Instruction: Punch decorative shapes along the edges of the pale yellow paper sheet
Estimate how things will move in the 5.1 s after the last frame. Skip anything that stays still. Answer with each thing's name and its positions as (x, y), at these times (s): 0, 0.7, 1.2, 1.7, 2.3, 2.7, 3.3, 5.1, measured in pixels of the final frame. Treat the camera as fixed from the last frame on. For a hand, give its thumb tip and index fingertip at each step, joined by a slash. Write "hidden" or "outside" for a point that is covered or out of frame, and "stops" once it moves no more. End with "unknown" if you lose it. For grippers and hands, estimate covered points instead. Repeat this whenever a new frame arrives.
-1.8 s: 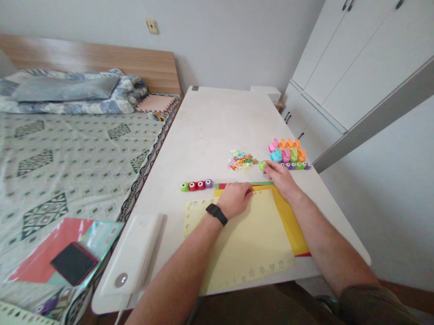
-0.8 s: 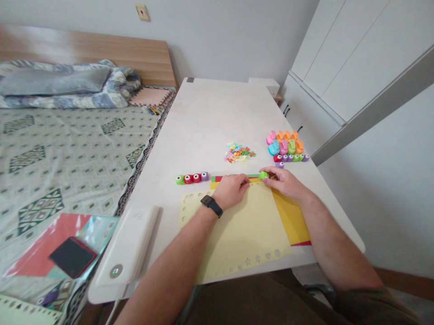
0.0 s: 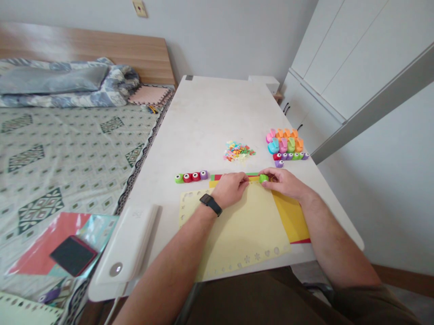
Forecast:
small green craft punch: (263, 179) (263, 181) (262, 181) (263, 181) (278, 161) (289, 164) stops
right hand: (263, 185)/(259, 176) (263, 188)/(258, 178) (263, 188)/(258, 179) (263, 188)/(258, 179) (276, 166)/(276, 157) (289, 167)/(289, 160) (287, 166)/(288, 159) (174, 178)/(176, 176)

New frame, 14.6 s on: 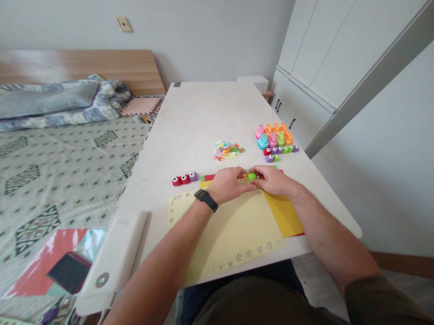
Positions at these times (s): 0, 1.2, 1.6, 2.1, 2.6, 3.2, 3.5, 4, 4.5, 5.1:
small green craft punch: (252, 177) (250, 178) (251, 174) (253, 162) (251, 159) (240, 154) (240, 155) (246, 150) (283, 146) (283, 156)
left hand: (256, 187)/(247, 176) (257, 187)/(248, 180) (244, 183)/(242, 179) (239, 183)/(240, 180) stops
right hand: (252, 183)/(248, 177) (251, 184)/(247, 179) (250, 180)/(247, 174) (252, 164)/(251, 161) (254, 161)/(250, 160) (240, 157)/(239, 154) (240, 159)/(240, 154) (247, 155)/(248, 148) (284, 148)/(287, 145) (283, 155)/(283, 153)

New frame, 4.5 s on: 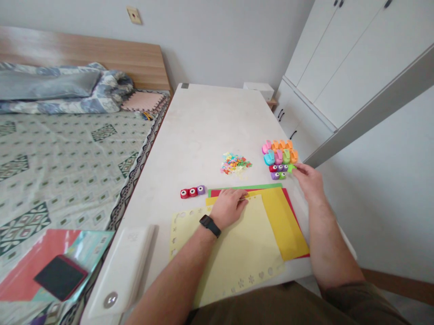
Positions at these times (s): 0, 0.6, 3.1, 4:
small green craft punch: (291, 168) (289, 175) stops
small red craft punch: (184, 193) (184, 193) (207, 177) (264, 195)
right hand: (291, 169)/(293, 165) (289, 175)/(288, 172) (208, 181)/(208, 176) (262, 201)/(264, 191)

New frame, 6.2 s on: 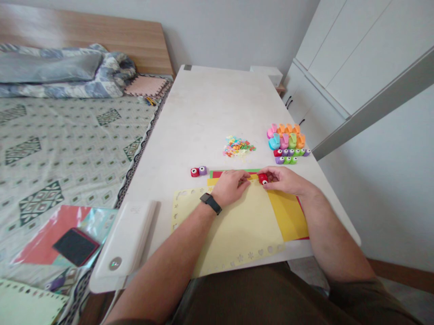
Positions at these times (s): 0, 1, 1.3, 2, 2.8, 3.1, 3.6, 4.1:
left hand: (249, 183)/(250, 180) (249, 183)/(250, 180) (249, 183)/(250, 180) (249, 183)/(250, 179) (248, 183)/(250, 180) (248, 183)/(250, 180) (253, 184)/(251, 178) (268, 188)/(259, 179)

